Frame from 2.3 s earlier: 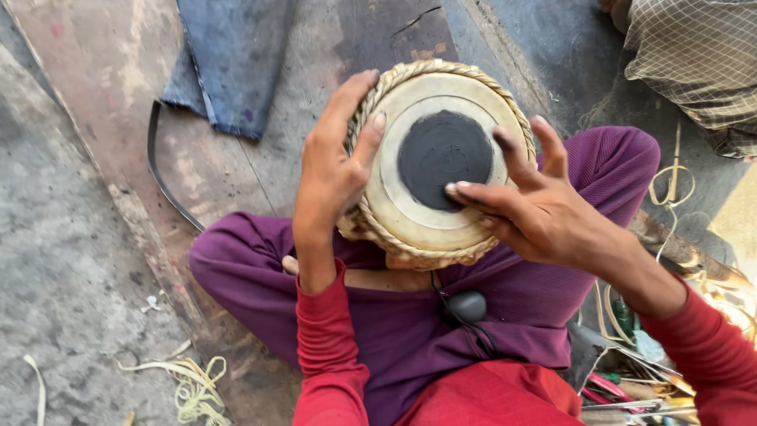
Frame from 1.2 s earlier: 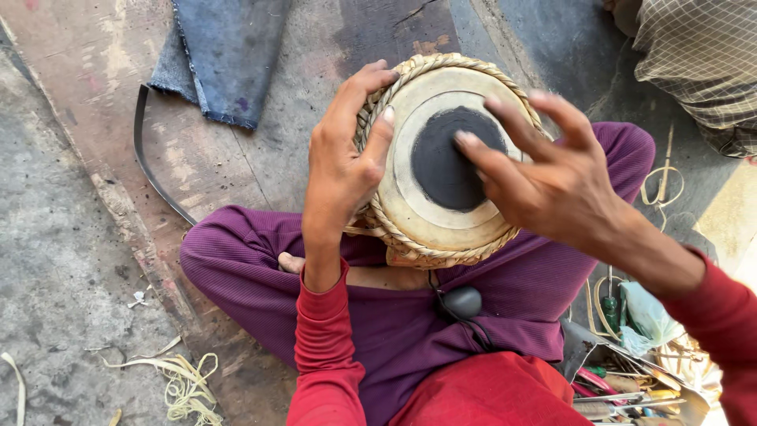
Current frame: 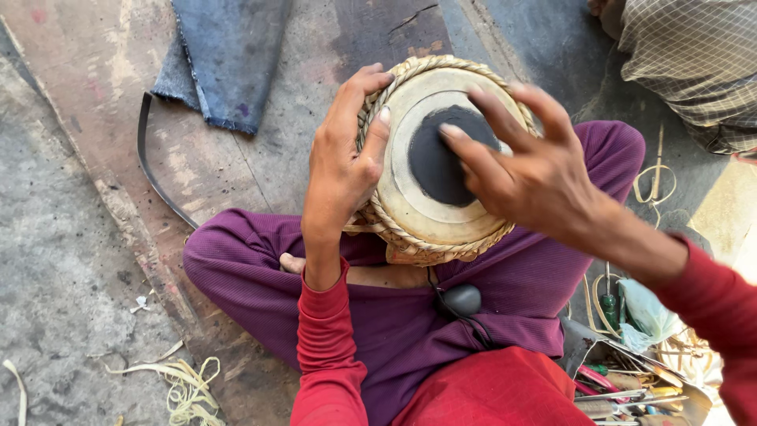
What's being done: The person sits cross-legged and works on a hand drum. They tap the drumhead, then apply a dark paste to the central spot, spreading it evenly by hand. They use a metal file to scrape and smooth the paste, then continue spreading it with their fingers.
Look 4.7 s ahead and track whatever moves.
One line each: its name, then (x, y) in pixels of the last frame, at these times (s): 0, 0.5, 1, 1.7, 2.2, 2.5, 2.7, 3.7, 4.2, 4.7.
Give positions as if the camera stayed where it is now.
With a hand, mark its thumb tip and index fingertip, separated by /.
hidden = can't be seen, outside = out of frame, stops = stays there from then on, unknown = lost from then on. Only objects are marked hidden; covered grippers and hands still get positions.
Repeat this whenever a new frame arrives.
left hand: (381, 113)/(382, 77) (380, 114)/(380, 79) (378, 119)/(378, 82) (374, 122)/(374, 82) (375, 128)/(373, 84) (374, 128)/(375, 84) (374, 130)/(373, 86) (391, 116)/(362, 72) (383, 119)/(371, 78) (381, 122)/(373, 81)
right hand: (472, 160)/(448, 135) (449, 170)/(423, 142) (463, 199)/(432, 177) (454, 163)/(429, 143) (466, 205)/(443, 186) (490, 174)/(478, 145) (483, 218)/(468, 193) (485, 197)/(469, 178) (484, 150)/(466, 125) (457, 165)/(431, 141)

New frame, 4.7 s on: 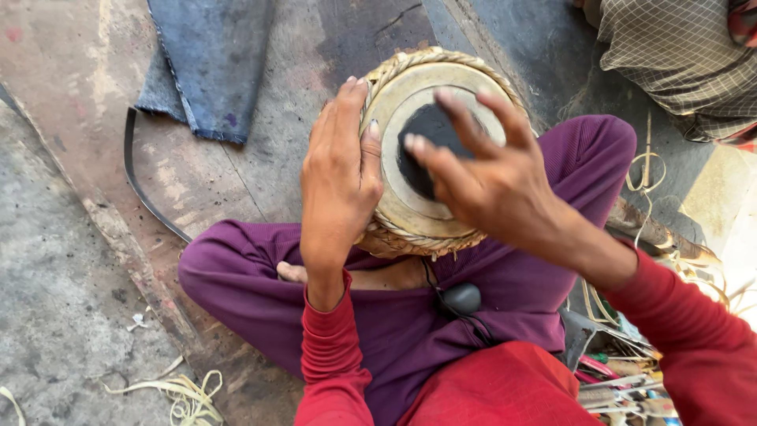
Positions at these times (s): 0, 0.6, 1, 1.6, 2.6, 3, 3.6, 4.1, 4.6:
left hand: (370, 125)/(360, 83) (338, 157)/(326, 148) (348, 110)/(341, 74) (349, 118)/(332, 93) (354, 132)/(342, 85) (369, 145)/(348, 93) (353, 126)/(333, 91) (350, 132)/(339, 95) (346, 131)/(339, 95)
right hand: (449, 165)/(422, 142) (491, 145)/(539, 83) (443, 266)/(475, 202) (440, 218)/(435, 171) (433, 183)/(407, 162) (471, 176)/(489, 135) (455, 209)/(439, 190) (462, 188)/(452, 163) (456, 183)/(446, 158)

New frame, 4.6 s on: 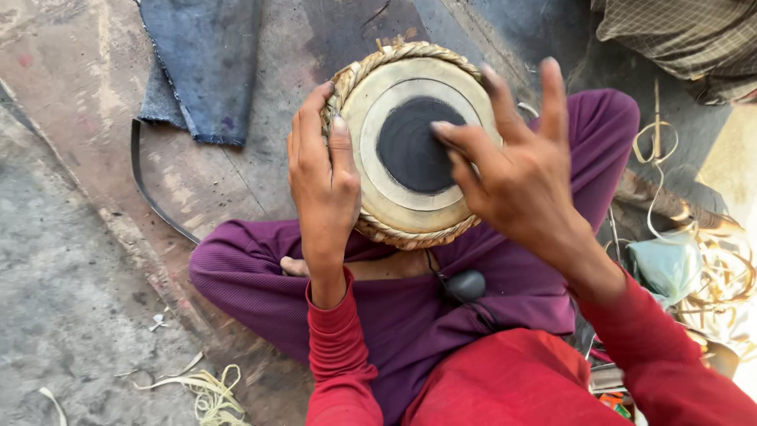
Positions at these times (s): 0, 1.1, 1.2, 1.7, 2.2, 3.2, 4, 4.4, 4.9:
curved metal file blade: (140, 186) (140, 186) (140, 186) (140, 186) (140, 186) (140, 186) (100, 186) (495, 255) (550, 226)
left hand: (335, 122)/(326, 88) (331, 129)/(322, 90) (332, 129)/(323, 89) (330, 132)/(321, 93) (336, 135)/(325, 92) (331, 138)/(321, 96) (127, 228)/(105, 230) (384, 312)/(374, 285) (461, 292)/(435, 269)
right hand: (447, 166)/(435, 142) (455, 178)/(448, 149) (457, 179)/(448, 155) (469, 170)/(457, 146) (436, 138)/(420, 116) (477, 191)/(480, 150) (534, 231)/(573, 171) (465, 302)/(428, 222) (524, 259)/(522, 219)

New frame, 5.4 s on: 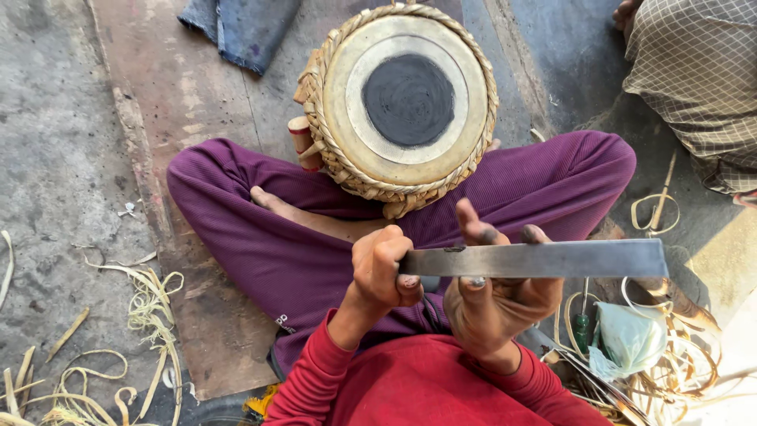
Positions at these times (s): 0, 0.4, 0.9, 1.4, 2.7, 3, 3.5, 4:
curved metal file blade: (532, 260) (546, 267) (537, 260) (534, 239) (492, 200) (562, 209) (542, 201) (545, 203)
blue denim cloth: (242, 28) (242, 28) (242, 28) (242, 28) (242, 28) (242, 28) (244, 4) outside
left hand: (414, 267)/(406, 243) (425, 269)/(418, 247) (419, 260)/(415, 238) (422, 255)/(410, 235) (386, 227)/(394, 218) (181, 70)/(198, 78) (233, 25)/(216, 35) (262, 26)/(271, 32)
right hand: (473, 270)/(541, 235) (475, 264)/(551, 230) (468, 277)/(473, 187) (476, 268)/(483, 216) (468, 258)/(478, 251) (537, 241)/(547, 235) (537, 227)/(541, 216) (537, 226)/(543, 218)

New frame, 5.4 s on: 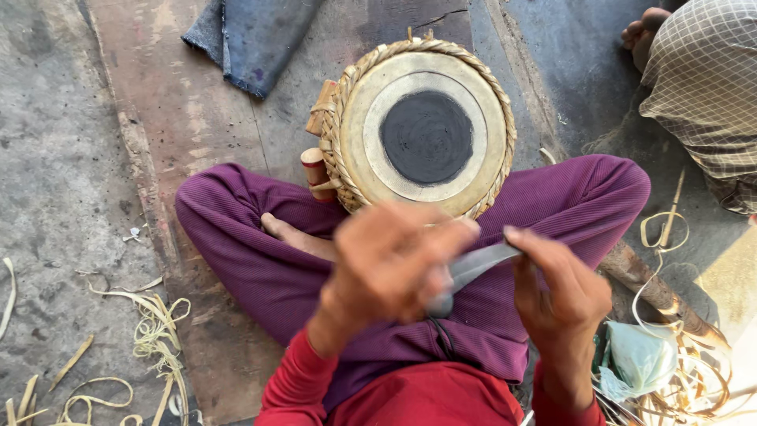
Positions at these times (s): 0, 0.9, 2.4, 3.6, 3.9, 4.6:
curved metal file blade: (485, 258) (457, 119) (436, 103) (440, 159) (433, 148) (452, 150)
left hand: (429, 256)/(423, 239) (362, 149)/(368, 127) (373, 186)/(378, 127) (381, 254)/(379, 195) (374, 244)/(366, 186) (410, 250)/(396, 188)
right hand: (523, 246)/(525, 235) (517, 163)/(524, 147) (473, 126)/(473, 109) (465, 167)/(460, 157) (460, 156)/(449, 142) (482, 144)/(474, 138)

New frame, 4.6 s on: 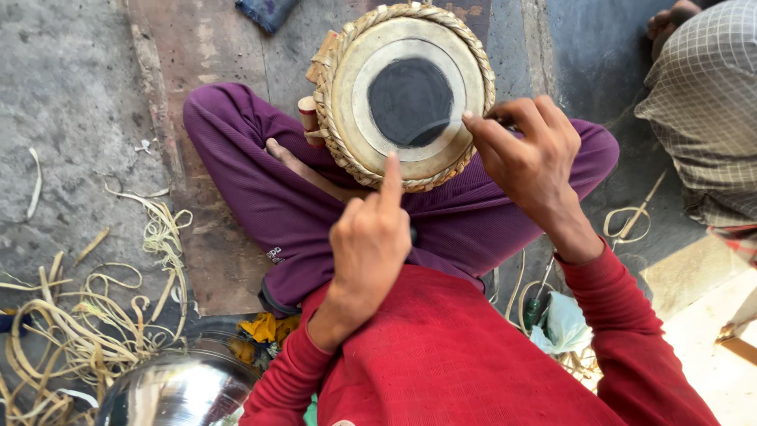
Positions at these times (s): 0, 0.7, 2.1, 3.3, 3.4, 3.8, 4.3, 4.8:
curved metal file blade: (445, 123) (438, 121) (441, 104) (456, 141) (435, 127) outside outside outside
blue denim cloth: (267, 12) (267, 12) (267, 12) (267, 12) (267, 12) (267, 12) outside outside
left hand: (391, 205)/(388, 150) (379, 198)/(381, 145) (411, 229)/(408, 215) (425, 249)/(425, 237) (400, 235)/(403, 225) (210, 19)/(195, 19) outside outside
right hand: (474, 122)/(466, 116) (464, 128)/(462, 122) (432, 181)/(404, 167) (527, 144)/(527, 110) (525, 154)/(531, 145) (477, 218)/(465, 211) (524, 221)/(514, 209) (539, 197)/(535, 185)

